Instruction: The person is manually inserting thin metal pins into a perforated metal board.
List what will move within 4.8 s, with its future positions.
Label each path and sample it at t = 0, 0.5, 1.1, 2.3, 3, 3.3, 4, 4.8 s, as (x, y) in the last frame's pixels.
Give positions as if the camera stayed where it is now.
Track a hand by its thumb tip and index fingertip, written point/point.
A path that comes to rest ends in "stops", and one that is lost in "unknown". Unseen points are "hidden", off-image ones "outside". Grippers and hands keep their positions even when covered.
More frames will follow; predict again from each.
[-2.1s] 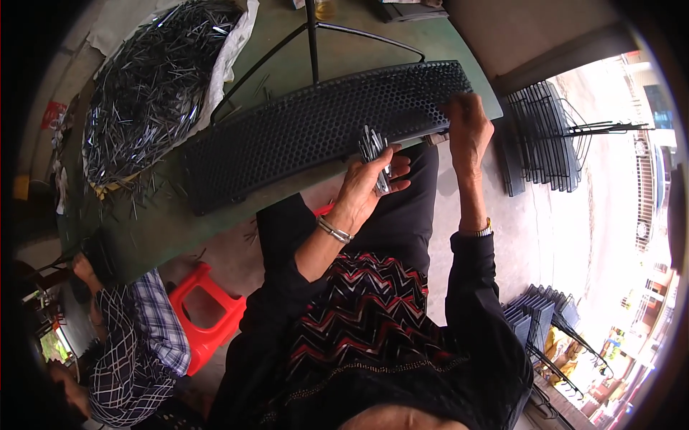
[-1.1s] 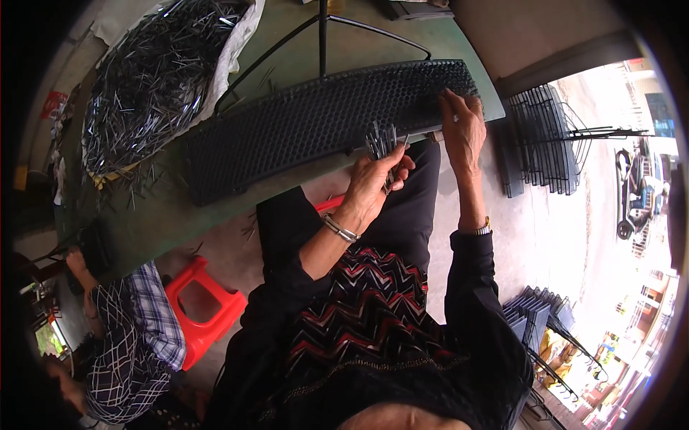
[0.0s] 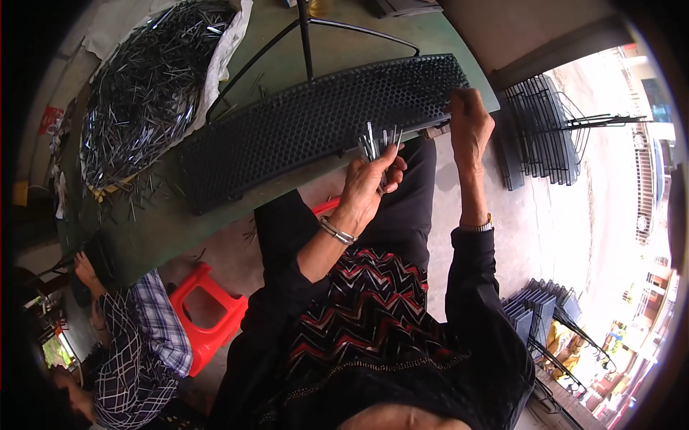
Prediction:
right hand: (458, 95)/(459, 92) (440, 104)/(443, 99) (410, 143)/(408, 150) (413, 143)/(407, 149) (467, 104)/(465, 101) (464, 102)/(461, 99) (444, 101)/(448, 99) (406, 138)/(404, 138)

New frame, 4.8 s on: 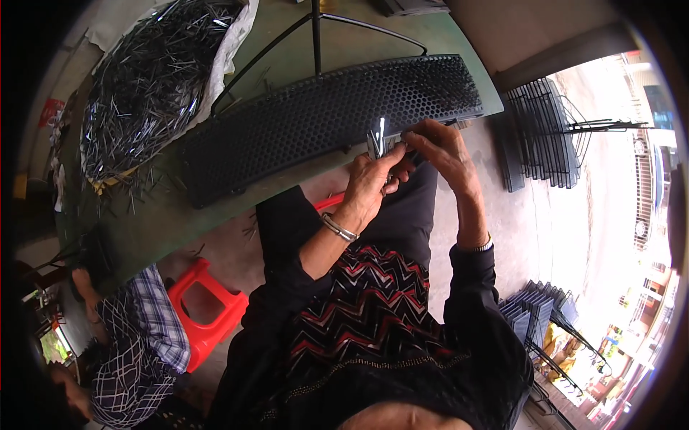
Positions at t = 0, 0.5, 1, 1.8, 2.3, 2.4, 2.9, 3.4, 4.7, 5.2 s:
left hand: (402, 146)/(406, 152) (392, 134)/(401, 143) (383, 141)/(392, 147) (394, 137)/(406, 144) (401, 146)/(413, 154) (395, 143)/(410, 153) (394, 143)/(400, 145) (390, 140)/(395, 140) (396, 137)/(398, 143) (384, 136)/(390, 142)
right hand: (412, 135)/(410, 136) (435, 81)/(432, 82) (418, 71)/(420, 71) (410, 75)/(416, 69) (407, 102)/(405, 103) (425, 85)/(424, 89) (432, 77)/(432, 75) (408, 107)/(412, 105) (406, 119)/(408, 117) (447, 84)/(449, 81)

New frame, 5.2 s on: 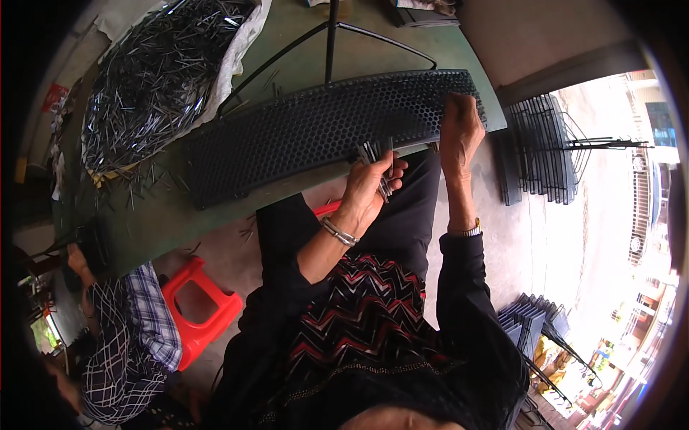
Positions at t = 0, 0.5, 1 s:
right hand: (453, 99)/(455, 96) (432, 104)/(438, 98) (415, 142)/(415, 144)

